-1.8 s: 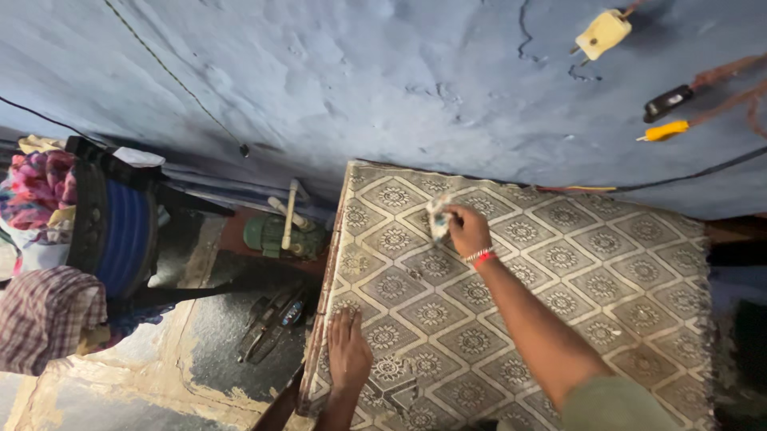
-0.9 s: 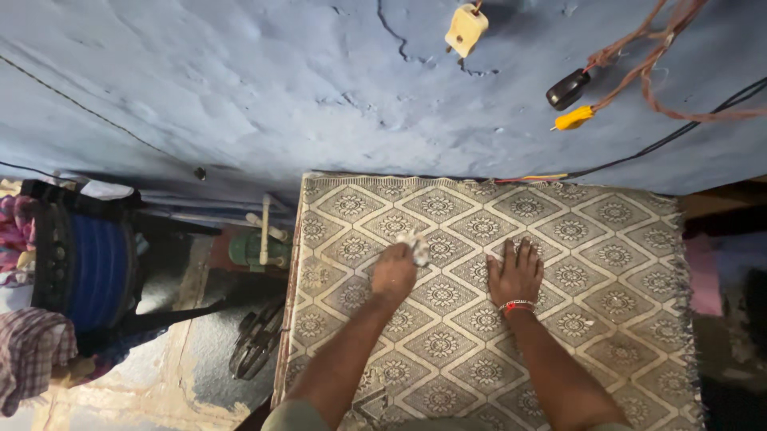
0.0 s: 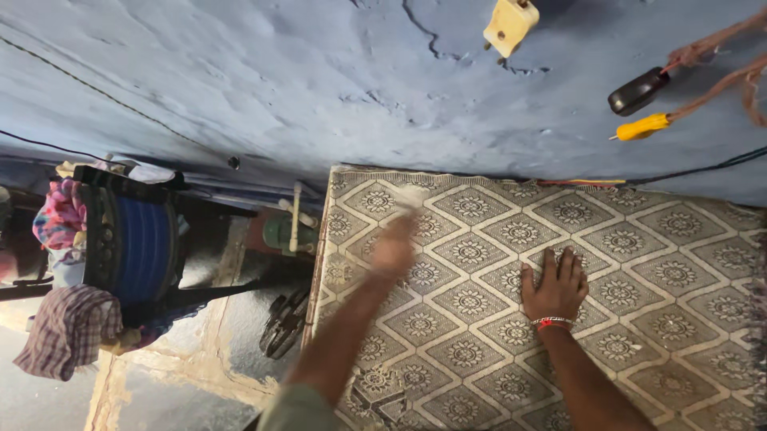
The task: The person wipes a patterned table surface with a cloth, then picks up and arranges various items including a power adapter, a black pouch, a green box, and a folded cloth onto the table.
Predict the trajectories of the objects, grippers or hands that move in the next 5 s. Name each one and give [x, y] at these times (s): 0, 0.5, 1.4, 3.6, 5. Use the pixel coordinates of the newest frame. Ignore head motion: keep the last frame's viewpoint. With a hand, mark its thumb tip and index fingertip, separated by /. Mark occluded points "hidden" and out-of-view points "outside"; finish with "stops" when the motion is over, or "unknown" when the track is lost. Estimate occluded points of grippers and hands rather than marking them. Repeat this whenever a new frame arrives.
small white and blue rag: [409, 200] [314, 181] [223, 263] [285, 334] outside
left hand: [394, 238]/[398, 220] [325, 204]/[318, 188] [272, 280]/[264, 268] [294, 355]/[293, 334] outside
right hand: [527, 267]/[550, 248] [530, 270]/[553, 252] [522, 270]/[545, 251] [522, 291]/[547, 275] [524, 325]/[538, 304]

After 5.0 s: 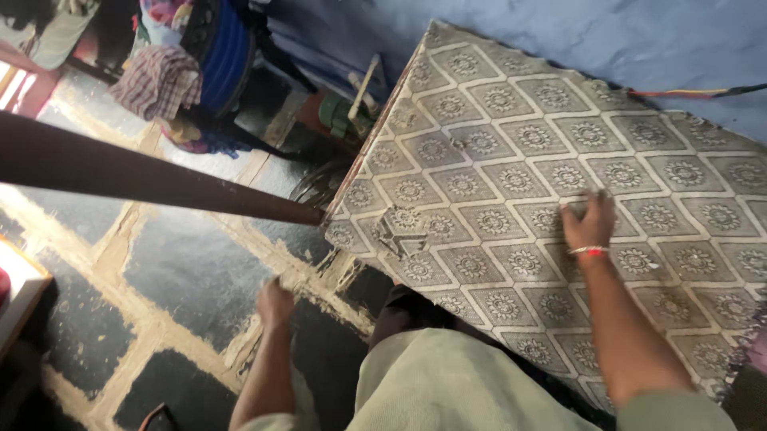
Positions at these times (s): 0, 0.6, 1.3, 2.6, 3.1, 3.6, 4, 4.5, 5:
small white and blue rag: [276, 284] [466, 326] [600, 330] [540, 333] [637, 288] [687, 281] [604, 245] [731, 258] [572, 194]
left hand: [285, 283]/[282, 272] [455, 318]/[457, 297] [474, 296]/[473, 269] [499, 284]/[488, 255] [509, 279]/[503, 250] [497, 272]/[494, 247] [513, 245]/[509, 227] [534, 208]/[520, 184] [529, 203]/[524, 180]
right hand: [562, 207]/[583, 190] [478, 335]/[481, 325] [612, 328]/[609, 318] [549, 340]/[536, 335] [640, 309]/[637, 297] [701, 296]/[689, 288] [601, 271]/[598, 259] [704, 262]/[735, 255] [548, 236]/[575, 196]

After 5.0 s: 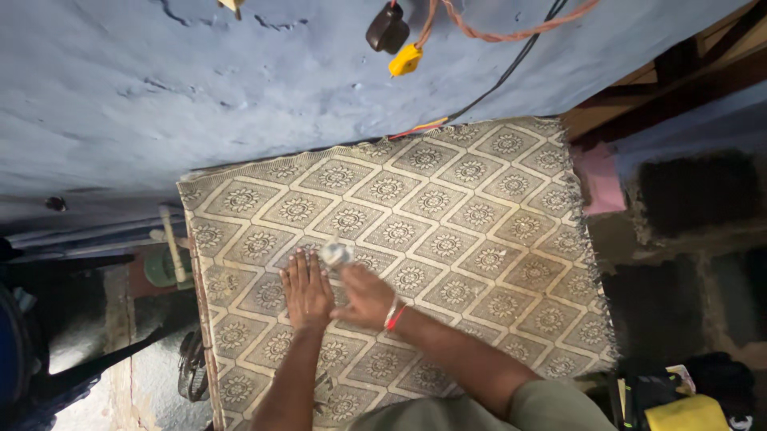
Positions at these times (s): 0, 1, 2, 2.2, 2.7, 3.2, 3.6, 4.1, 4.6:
small white and blue rag: [337, 256] [461, 160] [585, 217] [453, 267] [641, 231] [517, 189] [435, 191] [597, 151] [522, 245]
left hand: [323, 270]/[311, 250] [322, 279]/[308, 258] [320, 289]/[303, 273] [392, 261]/[377, 240] [425, 255]/[405, 233] [432, 251]/[412, 228] [433, 256]/[413, 232] [424, 253]/[405, 229] [410, 256]/[398, 235]
right hand: [336, 306]/[340, 258] [448, 187]/[459, 160] [548, 243]/[572, 225] [447, 318]/[452, 277] [576, 233]/[613, 221] [508, 206]/[523, 183] [433, 239]/[439, 191] [548, 166]/[576, 148] [515, 271]/[535, 252]

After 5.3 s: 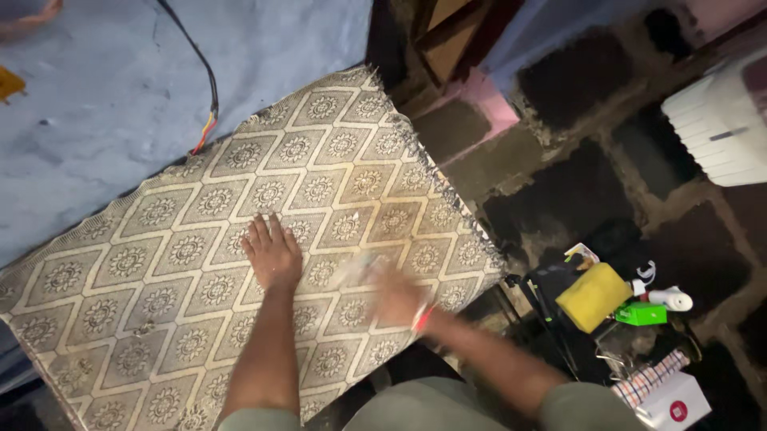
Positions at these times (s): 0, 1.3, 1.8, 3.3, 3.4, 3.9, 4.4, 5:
small white and blue rag: [361, 269] [326, 343] [504, 257] [480, 226] [457, 233] [219, 379] [277, 291] [329, 274]
left hand: [288, 231]/[269, 212] [313, 355]/[299, 325] [310, 350]/[296, 324] [296, 378]/[280, 358] [285, 386]/[267, 366] [233, 382]/[221, 365] [282, 333]/[266, 298] [319, 291]/[323, 278]
right hand: [369, 310]/[363, 268] [339, 405]/[333, 359] [460, 285]/[478, 262] [453, 247]/[473, 234] [422, 250]/[442, 233] [227, 398]/[224, 366] [293, 310]/[299, 284] [347, 261]/[344, 262]

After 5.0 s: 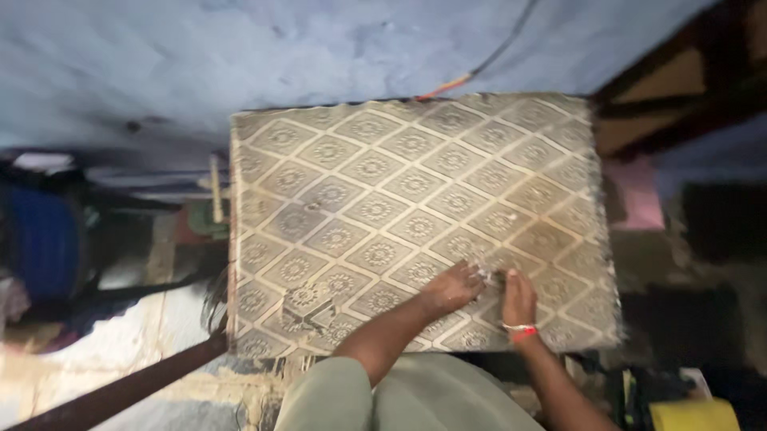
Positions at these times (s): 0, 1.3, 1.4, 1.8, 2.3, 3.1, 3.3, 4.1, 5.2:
small white and blue rag: [485, 277] [201, 218] [212, 220] [410, 299] [487, 362] outside outside outside outside
left hand: [471, 287]/[478, 278] [224, 221]/[209, 212] [224, 229]/[215, 220] [401, 299]/[401, 289] [485, 362]/[494, 358] outside outside outside outside
right hand: [512, 273]/[501, 273] [455, 273]/[469, 253] [452, 271]/[467, 251] [430, 292]/[435, 272] [502, 366]/[504, 358] outside outside outside outside

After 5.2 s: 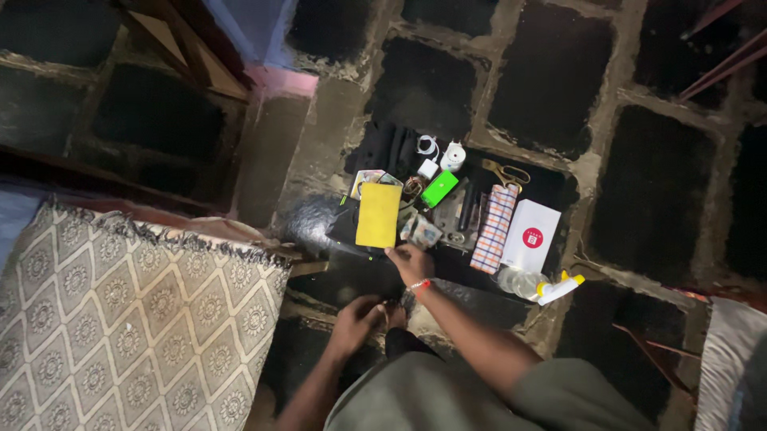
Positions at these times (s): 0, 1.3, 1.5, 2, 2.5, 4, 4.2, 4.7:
yellow rectangular pouch: [379, 215] [417, 237] [419, 237] [415, 233] [415, 233] [415, 233] [415, 233] hidden
metal clothes iron with black handle: [464, 213] [464, 213] [464, 213] [464, 213] [464, 213] [477, 198] [484, 194] [422, 209]
left hand: [380, 307]/[377, 299] [387, 306]/[384, 299] [388, 308]/[384, 301] [395, 305]/[391, 300] [395, 302]/[392, 297] [489, 206]/[494, 205] [496, 196]/[491, 196] [415, 206]/[426, 211]
right hand: [387, 250]/[397, 251] [433, 255]/[444, 248] [434, 256]/[444, 248] [440, 247]/[446, 240] [462, 220]/[471, 214] [489, 204]/[483, 195] [495, 200]/[486, 197] [429, 207]/[425, 212]

